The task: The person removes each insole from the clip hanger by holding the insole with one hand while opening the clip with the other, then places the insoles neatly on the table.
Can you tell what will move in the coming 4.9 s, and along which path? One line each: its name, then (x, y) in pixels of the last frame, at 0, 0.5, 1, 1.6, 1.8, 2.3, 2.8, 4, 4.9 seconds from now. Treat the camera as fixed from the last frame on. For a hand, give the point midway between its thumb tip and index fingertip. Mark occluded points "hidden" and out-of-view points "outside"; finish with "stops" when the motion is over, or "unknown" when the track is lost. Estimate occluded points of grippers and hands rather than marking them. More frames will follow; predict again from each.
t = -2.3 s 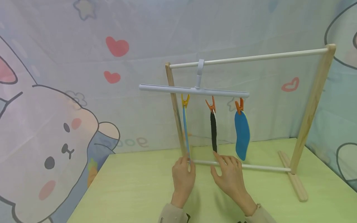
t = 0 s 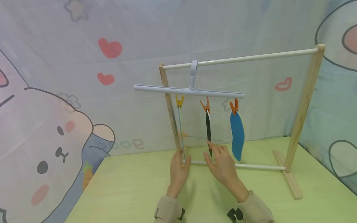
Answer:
right hand: (203, 145) (203, 144) (202, 142) (200, 140) (200, 139) (200, 137) (199, 136) (197, 134) (194, 132)

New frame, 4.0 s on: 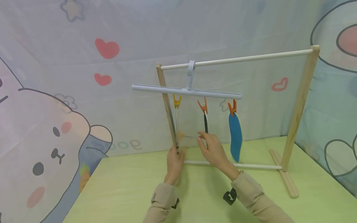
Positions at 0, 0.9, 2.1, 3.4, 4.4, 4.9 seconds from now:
beige insole with light blue underside: (177, 132) (178, 133) (180, 137) (183, 140) stops
left hand: (179, 145) (179, 147) (182, 152) (184, 157) stops
right hand: (195, 134) (192, 132) (187, 128) (184, 123) (180, 117) (180, 114)

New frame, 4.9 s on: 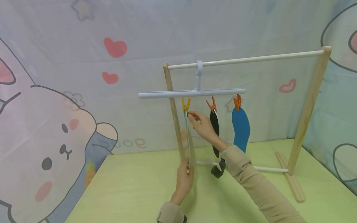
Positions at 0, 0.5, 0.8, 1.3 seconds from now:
right hand: (186, 114) (188, 110) (187, 108) (185, 106)

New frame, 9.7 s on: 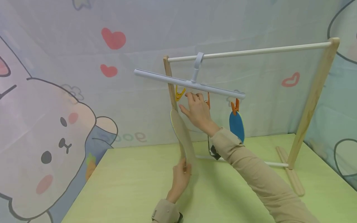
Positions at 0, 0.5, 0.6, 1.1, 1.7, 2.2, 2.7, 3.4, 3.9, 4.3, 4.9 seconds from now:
beige insole with light blue underside: (184, 139) (183, 140) (182, 140) (180, 141) (178, 143) (176, 145) (171, 146) (168, 147) (166, 152) (167, 157) (169, 163)
left hand: (189, 158) (188, 161) (188, 161) (186, 160) (184, 162) (183, 163) (178, 164) (173, 166) (170, 167) (169, 168) (168, 170)
right hand: (181, 101) (181, 104) (181, 105) (182, 108) (186, 113) (190, 119) (192, 126) (194, 133) (197, 135) (200, 136) (202, 139)

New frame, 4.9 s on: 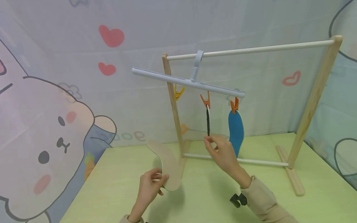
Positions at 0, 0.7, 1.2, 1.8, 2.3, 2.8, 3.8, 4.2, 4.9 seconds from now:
beige insole with light blue underside: (168, 162) (171, 169) (171, 172) (171, 174) (170, 177) (167, 179) (165, 180) stops
left hand: (167, 170) (166, 171) (166, 174) (167, 176) (165, 177) (163, 178) (160, 186) (159, 189) (157, 189)
right hand: (202, 139) (204, 142) (204, 143) (205, 144) (205, 146) (207, 147) stops

